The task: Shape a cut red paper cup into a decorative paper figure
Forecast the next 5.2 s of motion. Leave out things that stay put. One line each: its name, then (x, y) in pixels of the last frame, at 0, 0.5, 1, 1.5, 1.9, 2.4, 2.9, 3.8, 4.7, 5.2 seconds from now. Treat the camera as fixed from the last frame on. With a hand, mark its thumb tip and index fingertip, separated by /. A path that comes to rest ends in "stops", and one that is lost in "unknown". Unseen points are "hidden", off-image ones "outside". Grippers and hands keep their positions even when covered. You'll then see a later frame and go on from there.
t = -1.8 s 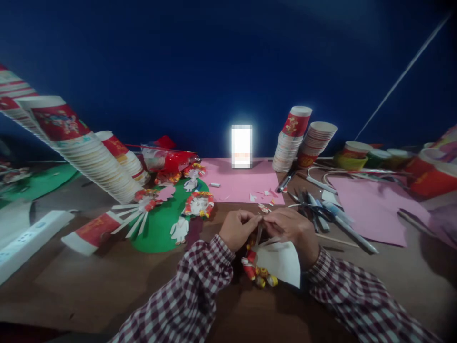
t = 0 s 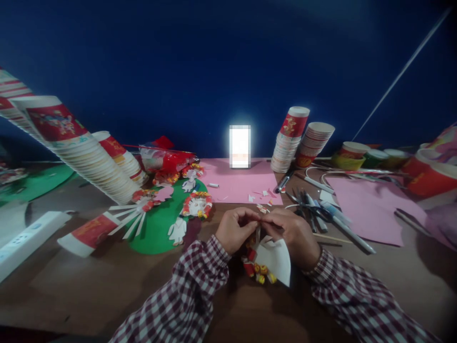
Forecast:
cut red paper cup with curled strips: (268, 258) (263, 254) (267, 257) (267, 256) (265, 254) (269, 255) (266, 255) (263, 247) (266, 250) (267, 253)
left hand: (258, 223)/(259, 219) (261, 223)/(264, 223) (259, 217)/(261, 230) (258, 219)/(261, 223) (257, 220)/(258, 213) (257, 214)/(256, 208) (259, 218)/(255, 210) (257, 223)/(252, 209) (259, 221)/(262, 222) (259, 217)/(259, 226)
right hand: (265, 223)/(259, 223) (266, 222)/(261, 220) (266, 222)/(262, 223) (265, 222)/(259, 218) (265, 223)/(260, 212) (266, 222)/(260, 219) (264, 225)/(259, 220) (262, 227)/(257, 222) (267, 222)/(260, 218) (267, 223)/(261, 220)

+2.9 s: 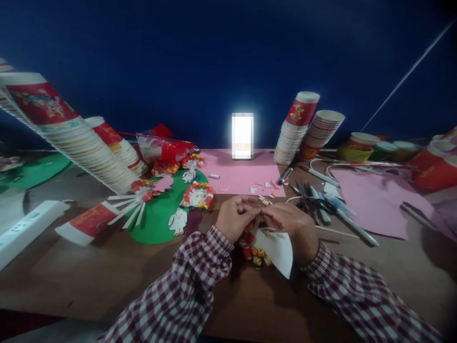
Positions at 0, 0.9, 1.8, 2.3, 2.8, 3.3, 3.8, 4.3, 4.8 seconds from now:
cut red paper cup with curled strips: (268, 247) (265, 238) (268, 241) (269, 244) (263, 239) (264, 240) (267, 241) (264, 240) (260, 235)
left hand: (262, 210)/(258, 201) (260, 215)/(255, 200) (262, 212)/(264, 214) (262, 209)/(262, 217) (262, 212)/(264, 210) (264, 212)/(257, 197) (263, 208)/(263, 218) (262, 211)/(262, 217) (260, 213)/(260, 212)

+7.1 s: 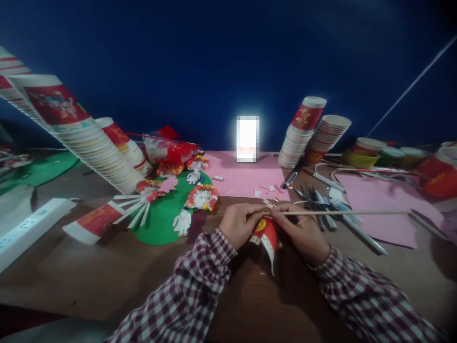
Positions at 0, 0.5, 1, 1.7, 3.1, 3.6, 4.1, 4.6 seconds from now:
cut red paper cup with curled strips: (266, 234) (270, 238) (277, 246) (281, 246) (278, 231) (275, 231) stops
thin wooden stick: (328, 212) (324, 207) (316, 201) (310, 199) (298, 185) (292, 193) (287, 200) (282, 202)
left hand: (264, 213)/(271, 208) (263, 215)/(268, 215) (266, 222)/(264, 221) (267, 226)/(263, 225) (263, 215)/(257, 217) (262, 218)/(259, 219) stops
right hand: (274, 213)/(271, 214) (273, 213)/(272, 215) (273, 216)/(270, 218) (272, 218)/(270, 221) (286, 208)/(276, 194) (278, 213)/(273, 203) (281, 210)/(273, 203) (275, 215)/(269, 206)

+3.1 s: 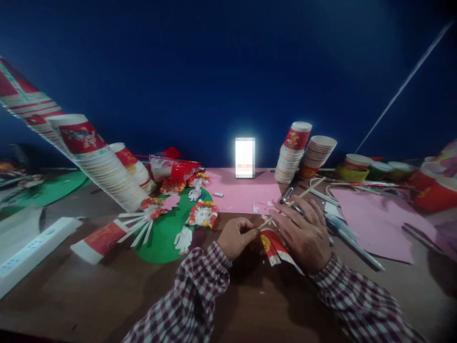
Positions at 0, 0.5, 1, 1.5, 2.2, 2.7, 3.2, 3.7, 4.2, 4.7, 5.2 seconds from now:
cut red paper cup with curled strips: (275, 248) (273, 248) (272, 250) (271, 250) (263, 236) (262, 235) (262, 240) (254, 246) (254, 251) (264, 257) (274, 268)
thin wooden stick: (291, 202) (287, 210) (283, 216) (278, 218) (285, 222) (287, 228) (288, 228) (292, 244) (295, 247) (301, 240) (309, 230)
left hand: (261, 231)/(255, 233) (260, 234)/(257, 235) (261, 234)/(258, 237) (260, 236)/(258, 238) (254, 223)/(253, 225) (256, 223)/(252, 210) (261, 228)/(264, 225) (253, 217)/(252, 223) (254, 220)/(252, 221) (259, 225)/(259, 224) (267, 231)/(266, 234)
right hand: (282, 224)/(272, 211) (275, 229)/(270, 219) (278, 226)/(270, 219) (273, 231)/(266, 223) (280, 252)/(276, 217) (283, 235)/(274, 218) (283, 235)/(274, 221) (274, 259)/(265, 245) (276, 260)/(266, 248) (281, 243)/(272, 229) (286, 227)/(278, 218)

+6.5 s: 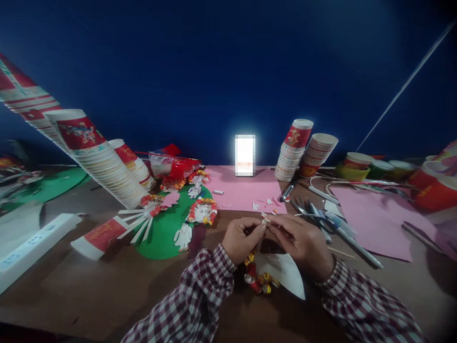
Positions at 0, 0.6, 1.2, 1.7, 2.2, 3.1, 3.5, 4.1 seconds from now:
left hand: (266, 227)/(270, 229) (268, 229)/(273, 231) (269, 230)/(270, 240) (265, 225)/(268, 239) (265, 227)/(269, 237) (267, 232)/(266, 242) stops
right hand: (277, 230)/(267, 218) (274, 231)/(266, 223) (276, 231)/(268, 228) (275, 233)/(267, 227) (275, 232)/(267, 224) (274, 232)/(268, 231) stops

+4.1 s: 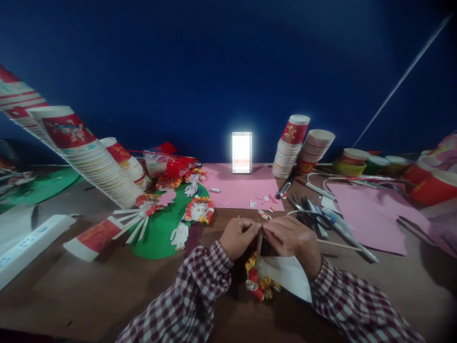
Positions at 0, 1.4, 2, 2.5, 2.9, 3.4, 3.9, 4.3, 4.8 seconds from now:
cut red paper cup with curled strips: (277, 272) (274, 266) (274, 264) (276, 265) (273, 263) stops
left hand: (262, 225)/(261, 238) (260, 227)/(265, 232) (259, 228)/(264, 228) (260, 231)/(267, 227) (262, 232)/(266, 232) (261, 227)/(263, 235) (262, 230)/(264, 231) (263, 231)/(265, 229) (261, 233)/(264, 233)

